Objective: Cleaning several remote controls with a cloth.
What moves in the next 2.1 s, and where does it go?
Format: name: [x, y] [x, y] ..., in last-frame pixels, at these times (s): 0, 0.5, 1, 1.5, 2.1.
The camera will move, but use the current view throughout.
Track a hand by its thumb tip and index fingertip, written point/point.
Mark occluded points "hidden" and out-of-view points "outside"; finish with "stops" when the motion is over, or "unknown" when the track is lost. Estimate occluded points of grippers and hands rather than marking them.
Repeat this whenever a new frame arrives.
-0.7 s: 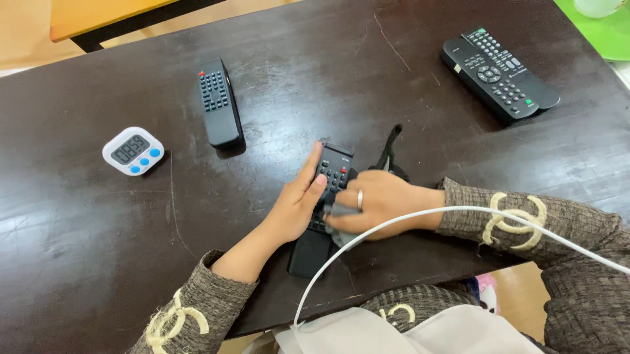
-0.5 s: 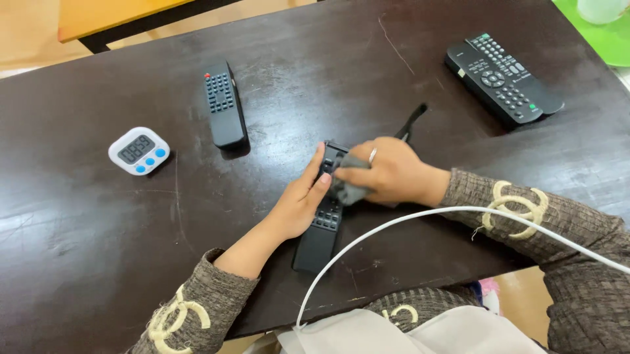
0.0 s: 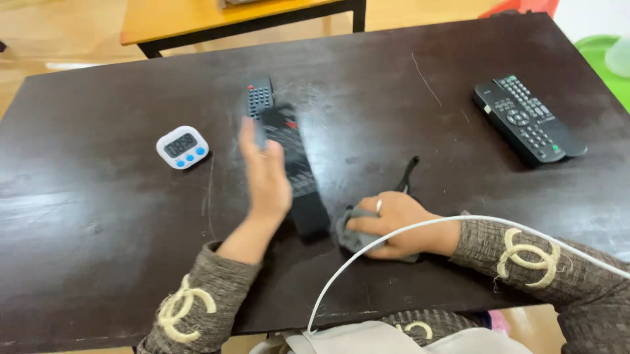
long black remote with red button: [295, 172] [95, 139] [310, 176] [318, 193] [321, 199]
grey cleaning cloth: [358, 234] [351, 204] [324, 133] [322, 158] [333, 193]
left hand: [272, 144]/[246, 120] [51, 131]/[78, 108] [292, 146]/[324, 151] [298, 150]/[333, 165] [325, 163]/[329, 167]
right hand: [366, 256]/[352, 232] [341, 230]/[336, 196] [318, 148]/[320, 107] [321, 178]/[311, 152] [339, 206]/[332, 184]

